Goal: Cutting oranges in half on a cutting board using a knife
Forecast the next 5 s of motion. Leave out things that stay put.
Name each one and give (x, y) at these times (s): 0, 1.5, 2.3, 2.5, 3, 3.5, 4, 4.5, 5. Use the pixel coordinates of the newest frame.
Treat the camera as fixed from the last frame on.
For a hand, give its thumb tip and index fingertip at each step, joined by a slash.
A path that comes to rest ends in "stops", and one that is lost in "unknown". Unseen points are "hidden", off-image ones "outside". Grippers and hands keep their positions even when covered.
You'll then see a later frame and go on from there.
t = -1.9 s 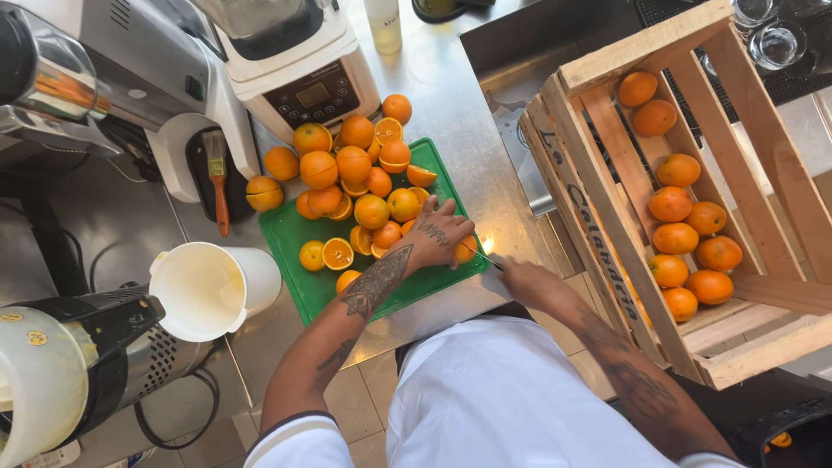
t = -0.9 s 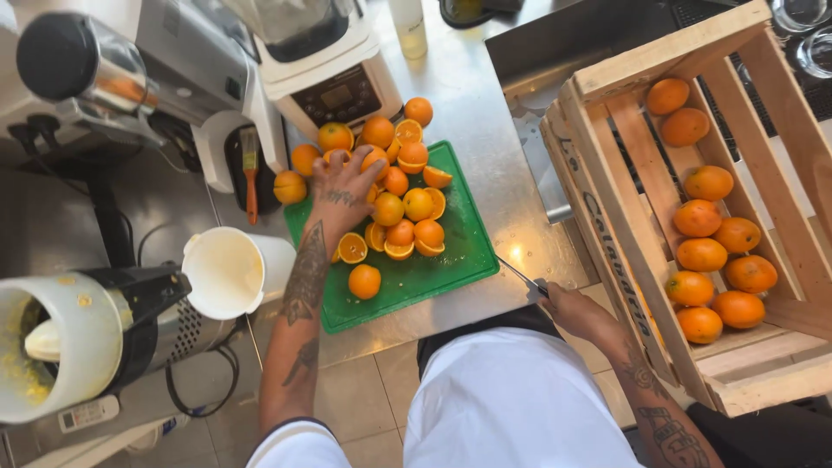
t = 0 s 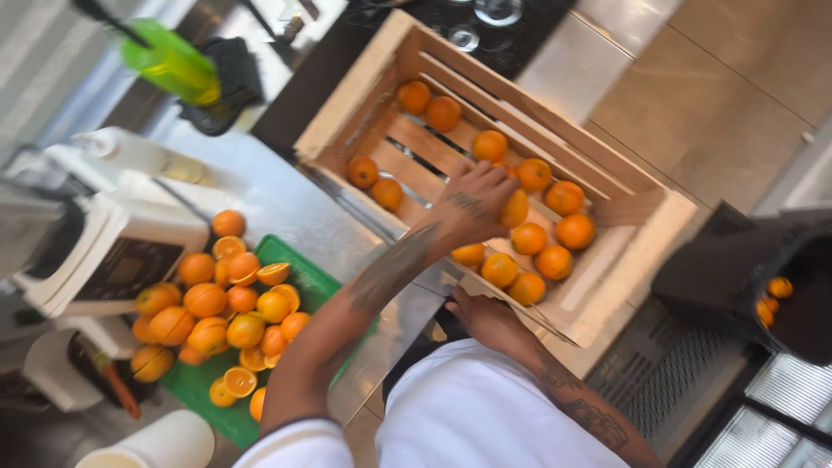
kitchen knife: (439, 294) (363, 331) (357, 318) (387, 311) (425, 296) (376, 318) (360, 335) (365, 324) hidden
orange: (511, 208) (351, 330) (239, 336) (208, 338) stops
orange: (492, 181) (492, 181) (492, 181) (492, 181) (504, 179) (330, 336) (340, 327) (345, 327) (349, 325)
left hand: (496, 239)/(508, 195) (340, 361)/(332, 323) (220, 332)/(182, 324) (434, 236)/(428, 214) (507, 193)/(505, 176) (343, 342)/(328, 305) (357, 347)/(350, 302) (350, 350)/(347, 306) (357, 345)/(363, 314)
right hand: (446, 305)/(454, 300) (374, 337)/(379, 335) (379, 326)/(391, 321) (396, 320)/(406, 313) (437, 308)/(452, 308) (391, 331)/(411, 331) (371, 345)/(391, 339) (368, 336)/(383, 328) (375, 333)/(384, 327)

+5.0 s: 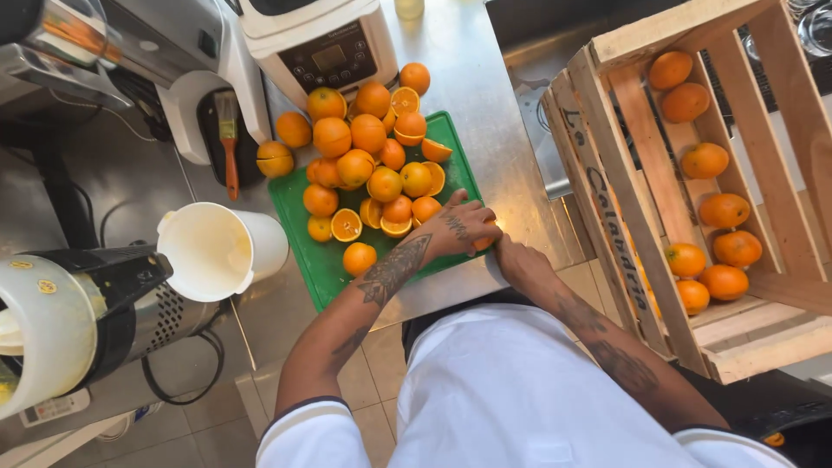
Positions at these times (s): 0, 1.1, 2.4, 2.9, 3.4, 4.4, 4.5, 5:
kitchen knife: hidden (564, 252) (504, 247) (487, 242) (509, 264) (552, 250) stops
orange: (685, 260) (685, 260) (473, 238) (472, 235) (467, 235) (426, 210) stops
orange: (685, 103) (685, 103) (685, 103) (685, 103) (685, 103) (683, 107) (673, 103) (697, 134)
left hand: (471, 258)/(499, 234) (657, 208)/(693, 198) (467, 266)/(474, 224) (462, 264)/(477, 225) (461, 259)/(464, 223) (677, 135)/(678, 103) (667, 128)/(678, 105) (689, 163)/(700, 107)
right hand: (502, 257)/(508, 257) (578, 270)/(583, 276) (526, 265)/(538, 265) (492, 259)/(505, 259) (524, 279)/(534, 282) (560, 273)/(570, 269) (568, 273)/(579, 268) (575, 268)/(580, 270)

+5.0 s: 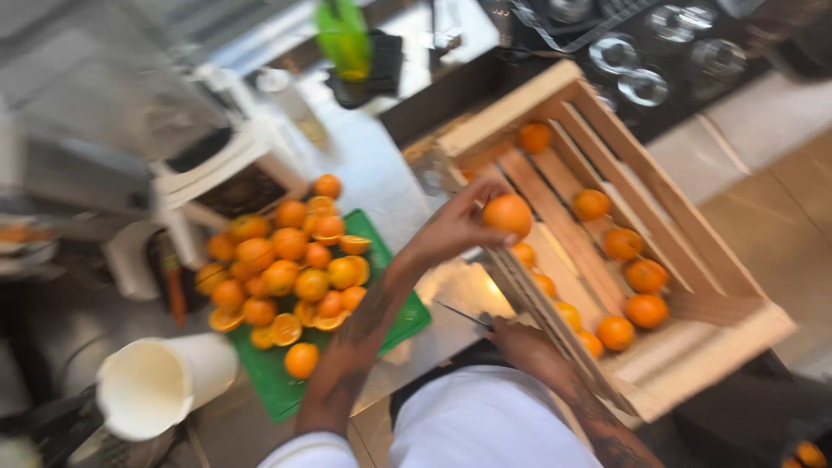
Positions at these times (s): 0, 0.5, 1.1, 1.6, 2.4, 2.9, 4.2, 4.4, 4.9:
kitchen knife: (468, 317) (346, 360) (300, 372) (311, 377) (406, 345) (511, 329) (412, 317) (412, 309) (440, 324)
orange: (507, 216) (287, 398) (279, 394) (276, 396) (263, 376) stops
orange: (591, 204) (591, 204) (591, 204) (591, 204) (591, 204) (594, 200) (393, 311) (392, 307) (378, 296)
left hand: (512, 238)/(510, 191) (294, 416)/(266, 390) (279, 417)/(256, 392) (276, 422)/(257, 388) (369, 313)/(363, 300) (600, 224)/(589, 191) (383, 324)/(399, 292) (383, 322)/(393, 296) (373, 311)/(375, 293)
right hand: (485, 333)/(495, 332) (371, 370)/(389, 363) (318, 387)/(328, 384) (327, 380)/(327, 384) (411, 363)/(424, 360) (505, 343)/(515, 344) (423, 323)/(429, 322) (427, 320)/(429, 317) (460, 337)/(466, 336)

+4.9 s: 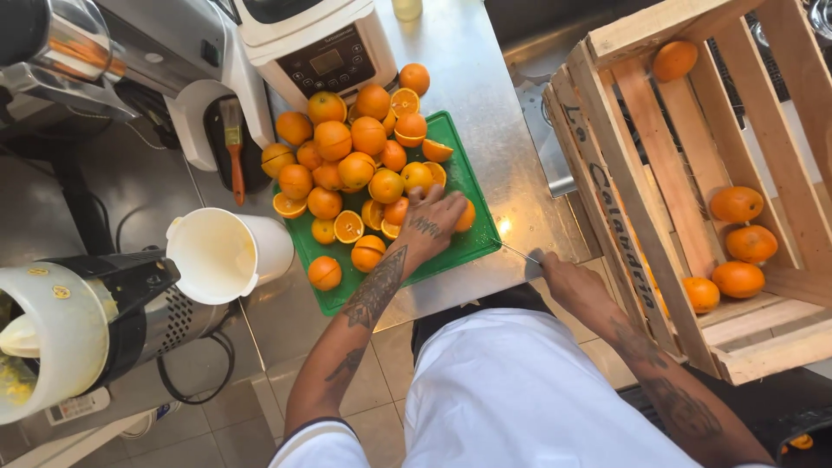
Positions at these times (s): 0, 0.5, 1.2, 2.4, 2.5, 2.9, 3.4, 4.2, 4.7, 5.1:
kitchen knife: (523, 255) (557, 258) (559, 247) (567, 243) (565, 242) (570, 246) (563, 243) (561, 272) (572, 271) (580, 271)
orange: (462, 214) hidden hidden hidden hidden hidden (460, 196) stops
orange: (675, 60) (675, 60) (702, 109) (463, 80) stops
orange: hidden hidden hidden (597, 90) (585, 90) (552, 105) (745, 50) (469, 119) stops
orange: hidden hidden hidden (597, 137) (596, 139) (566, 156) (774, 117) hidden hidden hidden
pair of oranges: (592, 226) (592, 226) (592, 226) (592, 226) (592, 226) (592, 226) (592, 226) (592, 226) (589, 229) (676, 178)
left hand: (452, 229)/(460, 210) (657, 103)/(674, 101) (671, 135)/(715, 80) (641, 166)/(636, 140) (620, 165)/(607, 137) (561, 167)/(540, 132) (726, 161)/(767, 106) (687, 196)/(705, 182) (621, 240)/(633, 212) (726, 200)/(705, 166)
right hand: (545, 272)/(548, 273) (561, 275)/(571, 274) (578, 270)/(584, 264) (587, 270)/(589, 268) (588, 268)/(589, 268) (593, 271)/(593, 272) (584, 269)/(587, 263) (576, 293)/(579, 297) (630, 308)/(624, 307) (602, 298)/(608, 306)

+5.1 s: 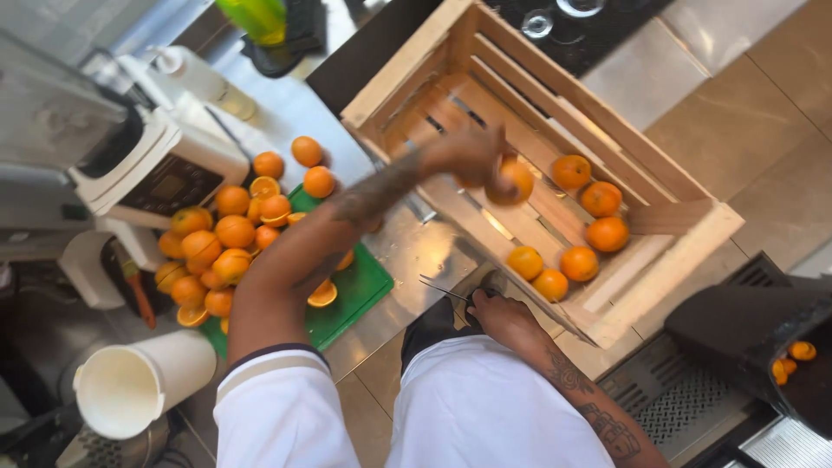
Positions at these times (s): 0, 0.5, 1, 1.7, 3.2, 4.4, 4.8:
kitchen knife: (449, 291) (418, 294) (436, 270) (473, 297) (427, 296) (454, 299) (443, 295)
pair of oranges: (504, 179) (287, 111) (281, 133) stops
pair of oranges: (585, 186) (585, 186) (585, 186) (585, 193) (338, 197) (333, 208) (333, 208)
pair of oranges: (537, 273) (537, 273) (537, 273) (537, 273) (537, 273) (521, 284) (559, 251)
left hand: (513, 198)/(500, 170) (309, 109)/(279, 100) (555, 127)/(583, 105) (585, 205)/(605, 217) (355, 188)/(344, 168) (513, 293)/(556, 299) (534, 251)/(581, 256)
right hand: (472, 311)/(484, 315) (437, 311)/(456, 316) (457, 293)/(463, 295) (496, 314)/(503, 303) (448, 314)/(460, 317) (477, 318)/(483, 324) (463, 314)/(474, 317)

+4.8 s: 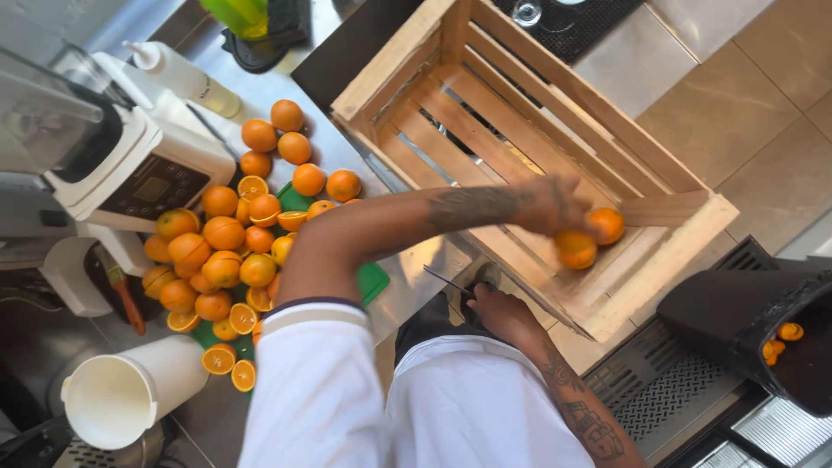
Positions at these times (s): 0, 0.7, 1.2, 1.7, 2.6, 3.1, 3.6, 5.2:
kitchen knife: (450, 282) (424, 282) (450, 274) (475, 293) (409, 261) (589, 405) outside hidden
wooden crate: (526, 162) (526, 162) (526, 162) (526, 162) (526, 162) (522, 162) (744, 414) (599, 315)
black waste bin: (757, 331) (757, 331) (757, 331) (757, 331) (757, 331) (757, 331) (757, 331) (648, 180)
pair of oranges: (567, 234) (265, 85) (250, 85) (250, 85) (250, 85) (250, 85) hidden hidden
pair of oranges: (595, 234) (595, 234) (595, 234) (599, 219) (212, 148) (234, 151) hidden hidden
left hand: (542, 235)/(591, 238) (265, 86)/(271, 59) (560, 222)/(613, 216) (558, 238)/(604, 225) (239, 170)/(246, 119) (353, 118)/(323, 73) (642, 314)/(661, 276) unknown
right hand: (471, 301)/(482, 304) (443, 300)/(461, 304) (474, 293)/(477, 289) (498, 313)/(508, 314) (429, 282)/(443, 283) (635, 257)/(677, 277) outside (623, 213)/(632, 207)

